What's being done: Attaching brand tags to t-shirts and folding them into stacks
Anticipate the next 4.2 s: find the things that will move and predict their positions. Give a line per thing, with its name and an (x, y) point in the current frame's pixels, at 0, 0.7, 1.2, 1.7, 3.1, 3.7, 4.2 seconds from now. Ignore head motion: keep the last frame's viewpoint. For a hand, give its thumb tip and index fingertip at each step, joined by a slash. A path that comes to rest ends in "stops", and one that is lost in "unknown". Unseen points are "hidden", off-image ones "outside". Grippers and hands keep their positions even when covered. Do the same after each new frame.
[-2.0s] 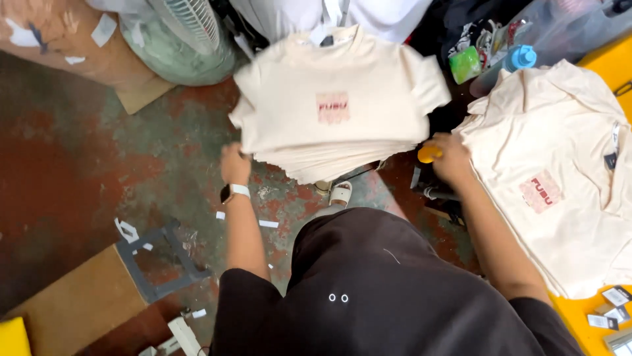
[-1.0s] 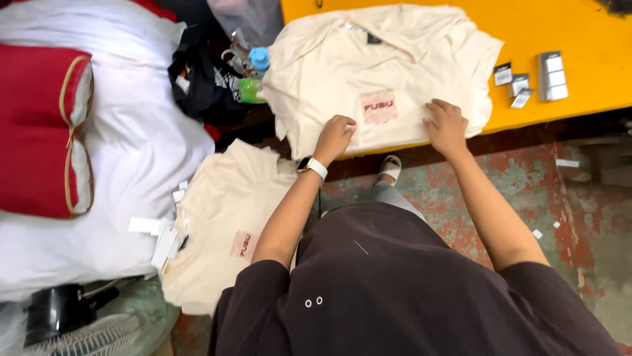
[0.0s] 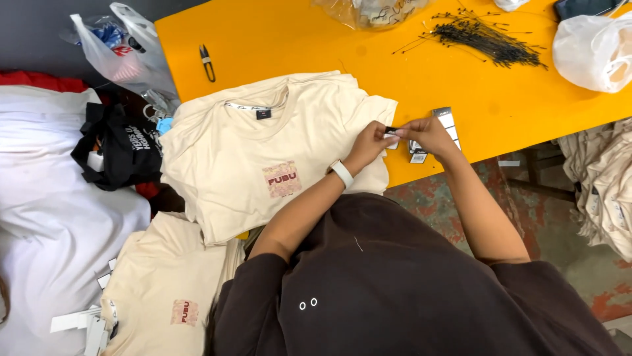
long black and white hang tag: (445, 127) (461, 125) (439, 122) (352, 118) (431, 206) (594, 217) outside
small barcode tag: (391, 136) (402, 132) (417, 115) (344, 103) (442, 193) hidden hidden
thin black tag string: hidden hidden hidden (395, 31) (478, 156) outside outside
left hand: (399, 140)/(386, 128) (402, 129)/(395, 128) (416, 111)/(411, 111) (346, 101)/(340, 97) (445, 188)/(444, 185) (607, 211)/(605, 208) outside
right hand: (401, 128)/(402, 129) (458, 111)/(463, 107) (437, 106)/(441, 103) (396, 30)/(397, 30) (485, 158)/(477, 148) outside outside

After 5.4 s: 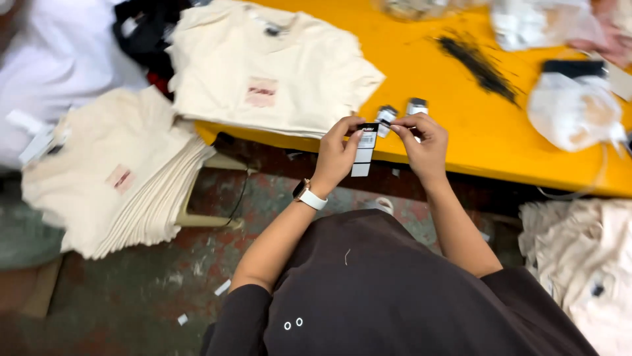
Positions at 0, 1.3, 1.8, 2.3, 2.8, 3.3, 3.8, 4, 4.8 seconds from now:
long black and white hang tag: (364, 151) (238, 56) (255, 87) (262, 69) stops
small barcode tag: (366, 137) hidden hidden (271, 63) stops
thin black tag string: (383, 123) (272, 62) (282, 65) (289, 67) (289, 42) (288, 44) (289, 41) (286, 40) (284, 52)
left hand: (362, 130)/(368, 120) (262, 62)/(268, 63) (269, 80)/(271, 75) (262, 39)/(269, 29) (271, 34)/(275, 29) (274, 36)/(273, 38) (281, 43)/(278, 38) stops
right hand: (392, 126)/(393, 122) (276, 69)/(274, 63) (292, 56)/(293, 52) (302, 41)/(298, 35) (291, 43)/(290, 39) (294, 48)/(291, 43) (297, 45)/(298, 45) (295, 45)/(296, 46) (289, 45)/(290, 32)

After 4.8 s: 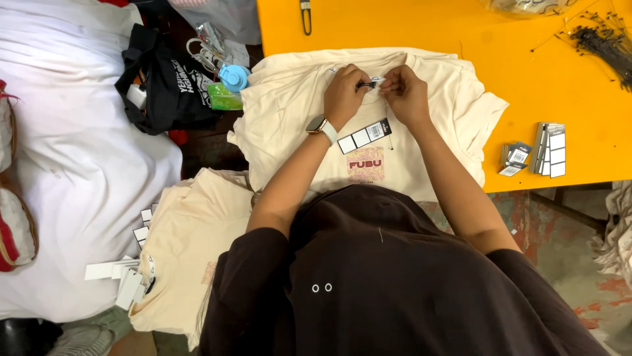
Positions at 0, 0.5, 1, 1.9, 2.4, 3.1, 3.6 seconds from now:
long black and white hang tag: (363, 136) (365, 129) (371, 113) (351, 118) (351, 129) stops
small barcode tag: (377, 130) hidden hidden (354, 105) (356, 109) (359, 115) (359, 115)
thin black tag string: (383, 104) (382, 101) (364, 86) (348, 82) (346, 93) (368, 96) (368, 96)
left hand: (369, 88)/(367, 82) (387, 143)/(394, 145) (383, 130)/(386, 133) (341, 84)/(346, 77) (344, 95)/(346, 93) (233, 96)/(222, 82) (266, 196)/(264, 197)
right hand: (384, 91)/(386, 76) (387, 89)/(383, 80) (359, 79)/(355, 75) (347, 77)/(349, 79) (346, 87)/(348, 89) (507, 156)/(506, 168) (500, 161)/(512, 161)

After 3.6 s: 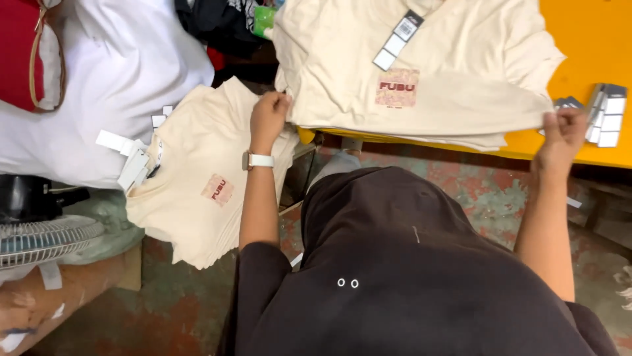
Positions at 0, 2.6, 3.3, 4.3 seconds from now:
cream FUBU t-shirt: (405, 59) (140, 163) (206, 176) (221, 161)
right hand: (545, 115)/(559, 114) (252, 32)/(242, 20) (232, 144)/(218, 126) (320, 169)/(313, 162)

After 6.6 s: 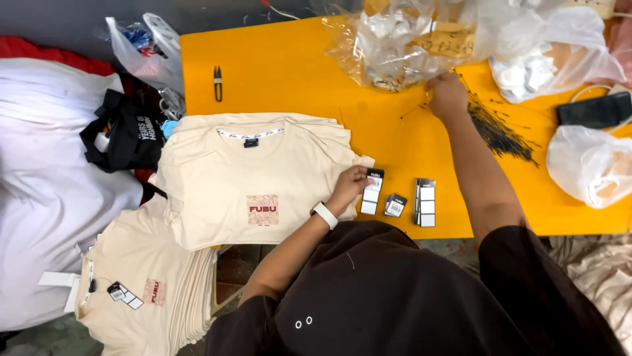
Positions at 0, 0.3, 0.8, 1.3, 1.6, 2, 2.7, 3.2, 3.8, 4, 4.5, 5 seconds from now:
long black and white hang tag: (371, 192) (376, 198) (374, 191) (366, 186) (353, 209) (285, 215) (230, 196) (229, 184) (228, 174) (263, 180) (259, 188) (259, 188)
small barcode tag: (374, 180) (382, 187) hidden hidden hidden (290, 200) hidden hidden hidden (264, 178) (257, 176) (257, 176)
thin black tag string: hidden hidden hidden (381, 175) (370, 184) (329, 180) (236, 190) (237, 180) (256, 173) (275, 155) (268, 150) (264, 141)
left hand: (375, 180)/(373, 172) (381, 187)/(380, 180) (376, 190)/(378, 181) (359, 182)/(368, 182) (348, 206)/(354, 202) (287, 199)/(282, 181) (225, 200)/(225, 192) (223, 191)/(229, 184) (248, 184)/(251, 185) (258, 178)/(260, 171) (255, 143)/(253, 138) (260, 142)/(258, 140)
right hand: (435, 97)/(429, 93) (441, 87)/(443, 89) (430, 83)/(436, 79) (389, 173)/(391, 174) (386, 177)/(387, 174) (339, 173)/(340, 174) (246, 190)/(246, 193) (246, 180)/(244, 183) (260, 171)/(260, 169) (273, 134)/(276, 134) (271, 142)/(266, 131) (262, 143)/(255, 126)

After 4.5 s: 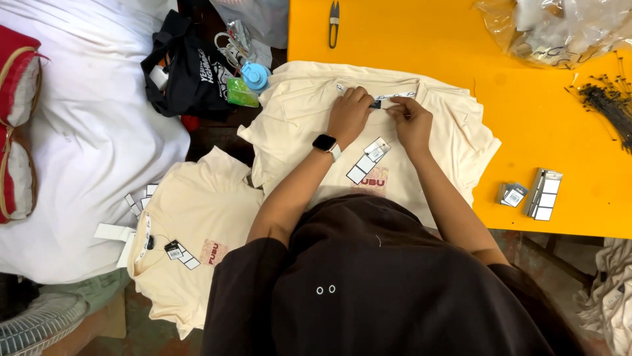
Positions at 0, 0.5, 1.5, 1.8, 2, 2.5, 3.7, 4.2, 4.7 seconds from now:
cream FUBU t-shirt: (371, 146) (371, 146) (371, 146) (371, 146) (371, 146) (371, 146) (371, 146) (371, 146) (371, 161)
long black and white hang tag: (366, 162) (366, 162) (367, 166) (366, 141) (366, 141) (365, 142) (361, 148) (355, 158) (365, 163)
small barcode tag: (375, 148) (375, 148) (367, 132) (364, 128) (366, 126) (364, 128) hidden (357, 146) (363, 147)
thin black tag string: (386, 121) (382, 110) (375, 117) (366, 104) (366, 104) (362, 106) (354, 122) (358, 126) (362, 128)
left hand: (371, 110)/(371, 104) (372, 110)/(372, 107) (383, 145)/(383, 146) (365, 109)/(364, 105) (363, 109)/(364, 105) (361, 110)/(363, 107) (353, 123)/(355, 124) (339, 129)/(341, 129) (261, 196)/(262, 195)
right hand: (391, 112)/(391, 99) (381, 112)/(381, 91) (361, 102)/(359, 99) (369, 96)/(369, 97) (367, 98)/(370, 101) (365, 101)/(368, 104) (352, 118)/(349, 119) (369, 143)/(364, 131) (483, 205)/(485, 211)

